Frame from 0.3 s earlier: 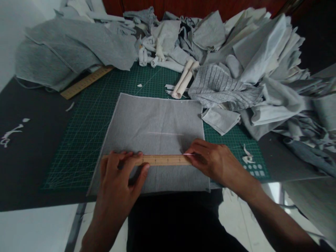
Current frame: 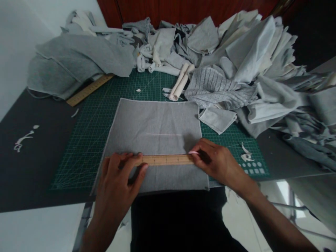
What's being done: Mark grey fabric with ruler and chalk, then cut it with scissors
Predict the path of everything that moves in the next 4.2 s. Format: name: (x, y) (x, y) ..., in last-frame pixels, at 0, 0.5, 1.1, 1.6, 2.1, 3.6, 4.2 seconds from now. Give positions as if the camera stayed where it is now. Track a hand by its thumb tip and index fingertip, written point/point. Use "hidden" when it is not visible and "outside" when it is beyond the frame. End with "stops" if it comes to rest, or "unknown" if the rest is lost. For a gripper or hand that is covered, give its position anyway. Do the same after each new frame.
wooden ruler: (163, 160) (167, 155) (173, 151) (172, 141) (168, 147) (179, 152) (177, 154)
pink tailor's chalk: (193, 153) (204, 159) (202, 158) (199, 133) (197, 136) (191, 135) (186, 138)
grey fabric square with chalk marks: (155, 140) (155, 140) (155, 142) (155, 141) (159, 143) (149, 144) (149, 144)
left hand: (144, 165)/(142, 156) (137, 148)/(135, 138) (141, 140)/(139, 123) (164, 153)/(173, 141) (164, 149)/(174, 150) (181, 155)/(181, 132) (179, 165)/(181, 127)
right hand: (192, 153)/(192, 156) (204, 161)/(201, 163) (202, 159)/(195, 159) (199, 133)/(193, 135) (198, 135)/(191, 136) (188, 135)/(189, 140) (186, 136)/(185, 143)

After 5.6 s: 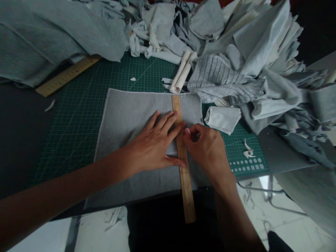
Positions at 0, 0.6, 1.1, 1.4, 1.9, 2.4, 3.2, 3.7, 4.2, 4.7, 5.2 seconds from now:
wooden ruler: (183, 154) (183, 152) (183, 151) (184, 153) (157, 154) (138, 159) (134, 166) (129, 169) (130, 169) (132, 167) (122, 170)
pink tailor's chalk: (187, 132) (186, 134) (189, 154) (195, 144) (177, 179) (189, 169) (148, 143) (149, 139) (149, 141) (150, 164) (165, 95)
left hand: (185, 165)/(183, 125) (183, 163)/(181, 125) (181, 160)/(184, 124) (181, 159)/(184, 125) (158, 146)/(166, 127) (134, 151)/(141, 127) (136, 163)/(140, 132) (138, 165)/(142, 134) (138, 165)/(142, 135) (137, 163)/(141, 132) (124, 136)/(129, 131)
right hand: (187, 130)/(186, 138) (187, 133)/(188, 138) (189, 154)/(191, 160) (195, 147)/(197, 156) (178, 181)/(182, 189) (190, 169)/(194, 177) (146, 144)/(147, 151) (143, 140)/(145, 148) (145, 143)/(146, 147) (147, 166)/(147, 172) (160, 94)/(167, 103)

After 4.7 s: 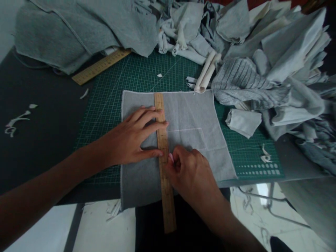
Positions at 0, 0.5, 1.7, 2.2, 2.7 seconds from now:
wooden ruler: (164, 157) (150, 158) (103, 109) (100, 113) (100, 113)
pink tailor's chalk: (171, 157) (189, 92) (181, 75) stops
striped grey knit cloth: (247, 84) (247, 84) (247, 84) (251, 74) (254, 111)
left hand: (164, 155)/(167, 126) (153, 128)/(155, 123) (145, 98)/(150, 93) (179, 100)/(180, 93) (177, 101)/(181, 94)
right hand: (171, 158)/(171, 164) (191, 91)/(194, 100) (277, 120)/(265, 117) (247, 82)/(246, 70) (256, 119)/(249, 105)

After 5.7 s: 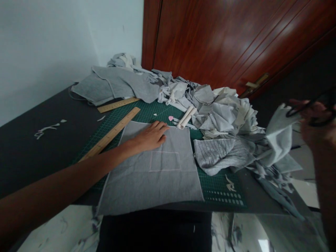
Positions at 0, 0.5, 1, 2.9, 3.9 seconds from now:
grey fabric square with chalk marks: (156, 162) (156, 162) (158, 168) (165, 135) (179, 169)
black tailor's scissors: hidden (296, 120) (218, 164) (243, 190) (234, 136)
left hand: (165, 136)/(170, 130) (169, 138)/(169, 124) (171, 138)/(169, 139) (175, 108)/(163, 115) (191, 155)/(181, 128)

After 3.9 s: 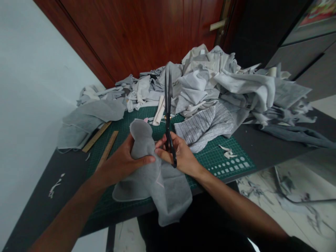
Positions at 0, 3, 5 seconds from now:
grey fabric square with chalk marks: (152, 174) (131, 187) (143, 204)
black tailor's scissors: (169, 122) (190, 118) (190, 118)
left hand: (155, 155)/(146, 131) (125, 170)/(94, 144) unknown
right hand: (149, 156)/(162, 144) (119, 193)/(124, 180) (153, 197)/(148, 192)

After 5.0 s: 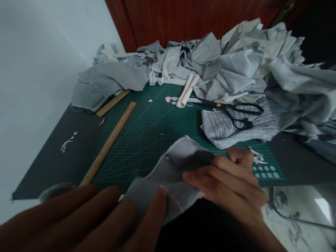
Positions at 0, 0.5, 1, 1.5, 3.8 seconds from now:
grey fabric square with chalk marks: (160, 183) (154, 191) (153, 179) (159, 176) (152, 127)
black tailor's scissors: (223, 107) (223, 107) (223, 107) (223, 107) (289, 114)
right hand: (196, 185)/(181, 175) (162, 206)/(164, 194) (165, 160)/(178, 173) (213, 142)/(212, 144) (311, 140)/(286, 133)

